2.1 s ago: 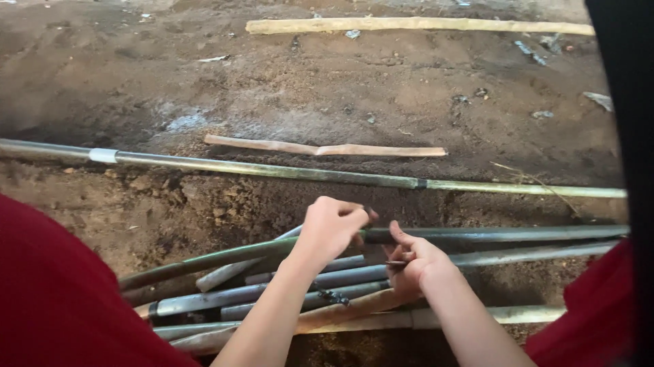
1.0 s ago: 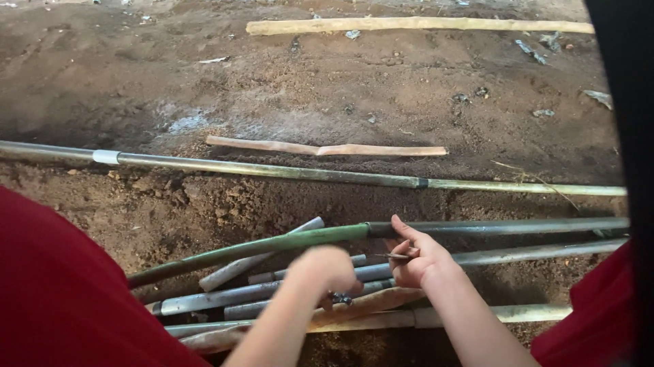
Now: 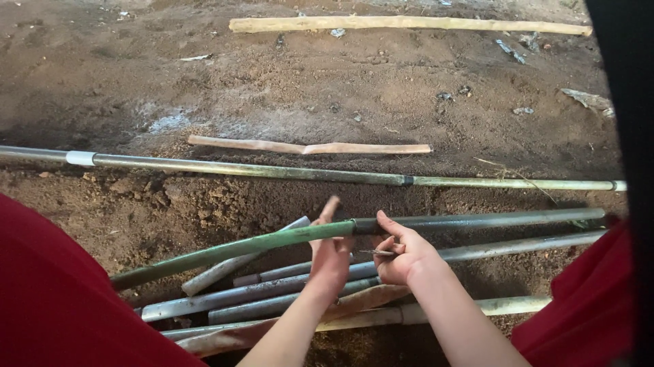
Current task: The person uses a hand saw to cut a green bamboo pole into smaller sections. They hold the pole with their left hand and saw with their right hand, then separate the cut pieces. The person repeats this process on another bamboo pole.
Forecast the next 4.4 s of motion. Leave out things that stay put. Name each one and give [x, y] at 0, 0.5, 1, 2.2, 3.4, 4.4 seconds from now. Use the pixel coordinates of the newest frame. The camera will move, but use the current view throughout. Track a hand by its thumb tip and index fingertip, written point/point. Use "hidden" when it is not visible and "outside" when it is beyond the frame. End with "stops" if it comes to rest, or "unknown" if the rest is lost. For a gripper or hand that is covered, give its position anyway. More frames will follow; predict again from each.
curved green pipe: [215, 253] [215, 262] [208, 261] [216, 260] [212, 230] [222, 256]
dark gray pipe: [485, 219] [484, 224] [482, 230] [496, 228] [479, 199] [557, 247]
saw blade with taped handle: [383, 253] [383, 260] [380, 262] [384, 262] [442, 280] [441, 278]
left hand: [348, 230]/[332, 196] [355, 263]/[359, 271] [335, 264]/[333, 279] [333, 240]/[338, 238] [336, 206]/[327, 210] [335, 214]/[316, 243]
right hand: [385, 212]/[394, 235] [384, 222]/[390, 238] [392, 221]/[397, 245] [399, 220]/[403, 242] [427, 229]/[463, 242] [527, 219]/[507, 210]

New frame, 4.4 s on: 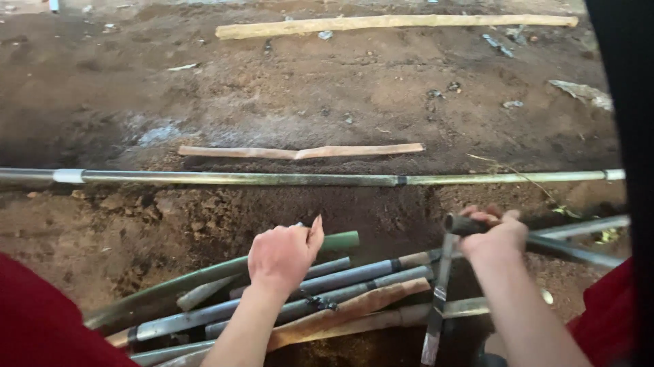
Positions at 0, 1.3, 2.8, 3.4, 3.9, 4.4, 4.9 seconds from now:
curved green pipe: [209, 273] [199, 296] [200, 197] [214, 186] [241, 177] [251, 182] [224, 173]
dark gray pipe: [547, 246] [490, 215] [423, 286] stops
left hand: [323, 224]/[306, 254] [206, 279]/[208, 319] [289, 254]/[294, 254] [295, 231]/[274, 234] [277, 221]/[271, 223] [288, 228]/[305, 247] [244, 213]/[266, 226]
right hand: [517, 219]/[496, 210] [426, 222]/[406, 229] [327, 311]/[336, 318] [315, 282]/[321, 283] [299, 244]/[296, 262] [308, 253]/[320, 273] [339, 259]/[356, 260]

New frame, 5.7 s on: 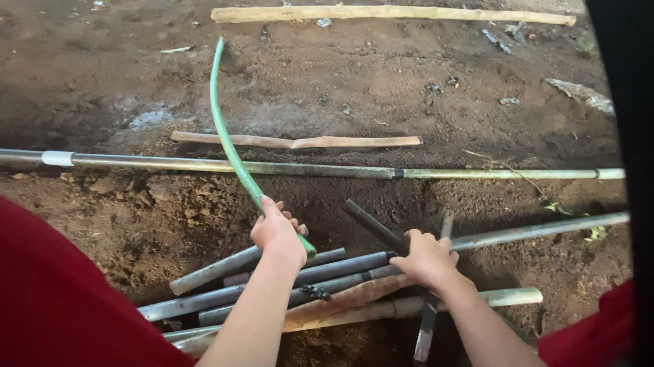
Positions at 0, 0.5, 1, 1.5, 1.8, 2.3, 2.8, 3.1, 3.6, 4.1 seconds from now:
curved green pipe: [230, 151] [124, 184] [125, 182] [124, 183] [124, 182] [127, 181] [122, 181] [114, 176] [158, 169] [156, 160]
dark gray pipe: [429, 265] [420, 269] [403, 267] [426, 275] [425, 270] [432, 261] [417, 271] [436, 268] [437, 273] [437, 273]
left hand: [261, 197]/[280, 204] [216, 204]/[224, 212] [201, 201]/[210, 207] [200, 206]/[210, 210] [200, 207]/[208, 211] [201, 207]/[215, 208] [198, 205]/[213, 204] [189, 201]/[207, 191] [247, 183]/[263, 178] [287, 183]/[265, 186]
right hand: [397, 261]/[408, 238] [368, 254]/[368, 239] [348, 254]/[345, 239] [344, 263]/[333, 243] [344, 262]/[334, 241] [346, 259]/[334, 237] [343, 263]/[329, 239] [374, 247]/[362, 225] [354, 228]/[350, 217] [332, 216]/[338, 206]

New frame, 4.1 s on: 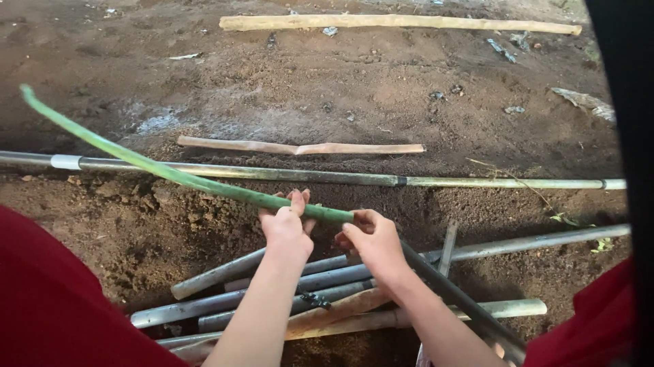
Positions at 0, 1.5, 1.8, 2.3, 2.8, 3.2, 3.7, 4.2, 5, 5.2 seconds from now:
curved green pipe: [174, 175] [178, 275] [195, 258] stops
dark gray pipe: [445, 285] [453, 297] [455, 297] [474, 274] [452, 278] stops
long jointed gray pipe with elbow: [358, 272] [358, 272] [358, 272] [358, 272] [358, 272] [358, 272] [358, 272] [358, 272] [373, 266] [374, 267]
left hand: [297, 192]/[275, 195] [322, 288]/[312, 271] [328, 291]/[312, 267] [333, 282]/[315, 275] [233, 291]/[228, 293] [181, 312]/[158, 342] [179, 304]/[151, 336] [175, 302]/[151, 333] [328, 276]/[326, 276] [332, 275]/[327, 276]
right hand: [342, 227]/[347, 217] [417, 276]/[419, 265] [415, 283]/[415, 273] [466, 247]/[477, 261] [341, 272]/[349, 249] [308, 287]/[311, 280] [307, 291]/[306, 285] [315, 282]/[314, 276] [359, 296]/[363, 302] [411, 310]/[415, 311]

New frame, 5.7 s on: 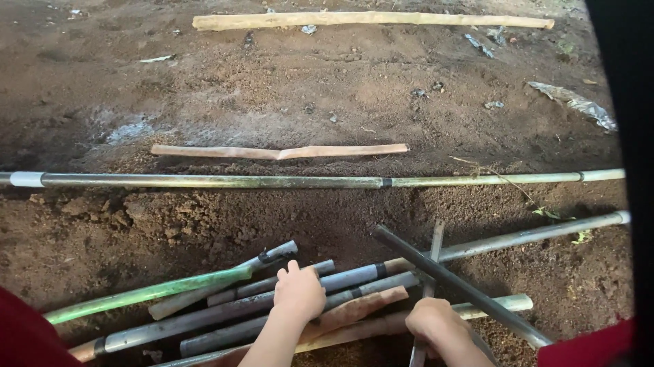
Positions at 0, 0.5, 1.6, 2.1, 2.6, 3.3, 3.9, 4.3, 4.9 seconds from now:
saw blade with taped handle: [428, 291] [417, 295] [444, 220] [407, 228] [444, 245] [353, 219] [407, 230] [386, 239] [356, 250]
long jointed gray pipe with elbow: [355, 276] [361, 282] [361, 238] [339, 230] [338, 234] [339, 203] [328, 192] [318, 236] [309, 235]
left hand: [315, 289]/[311, 281] [335, 293]/[310, 280] [315, 252]/[304, 244] [295, 242]/[286, 232] [297, 245]/[287, 235] [286, 217]/[274, 213] [284, 216]/[274, 208] [282, 251]/[271, 244] [277, 244]/[270, 237]
right hand: [426, 324]/[422, 334] [408, 305]/[402, 310] [430, 233]/[432, 223] [412, 239]/[402, 238] [440, 256]/[436, 252] [357, 253]/[346, 249] [405, 246]/[398, 240] [385, 268]/[386, 256] [369, 275]/[365, 261]

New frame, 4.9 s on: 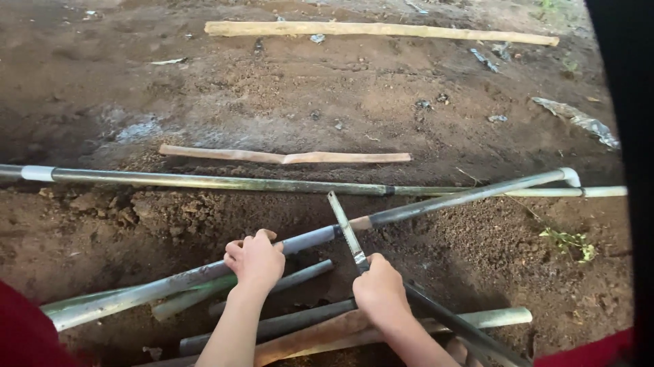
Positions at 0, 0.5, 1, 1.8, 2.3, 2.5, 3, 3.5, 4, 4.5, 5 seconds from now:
saw blade with taped handle: [358, 255] [344, 258] [346, 251] [361, 247] [368, 232] [378, 235] [377, 249] [370, 266] [353, 271] [362, 267] [359, 270]
long jointed gray pipe with elbow: [314, 239] [308, 240] [353, 228] [371, 242] [422, 228] [421, 223] [423, 223] [424, 224] [443, 222] [466, 220] [464, 221]
left hand: [279, 247]/[272, 240] [263, 270]/[251, 247] [290, 264]/[268, 226] [284, 295]/[272, 269] [345, 231]/[340, 214] [311, 253]/[304, 246] [286, 253]/[272, 248] [275, 261]/[261, 246] [299, 262]/[285, 250] [295, 283]/[281, 265] [266, 279]/[255, 268]
right hand: [370, 280]/[366, 266] [343, 281]/[337, 272] [346, 271]/[337, 260] [358, 263]/[350, 258] [368, 257]/[363, 243] [374, 255]/[368, 250] [369, 256]/[360, 263] [374, 292]/[369, 286] [350, 290]/[345, 290] [361, 284]/[354, 285] [357, 289]/[353, 289]

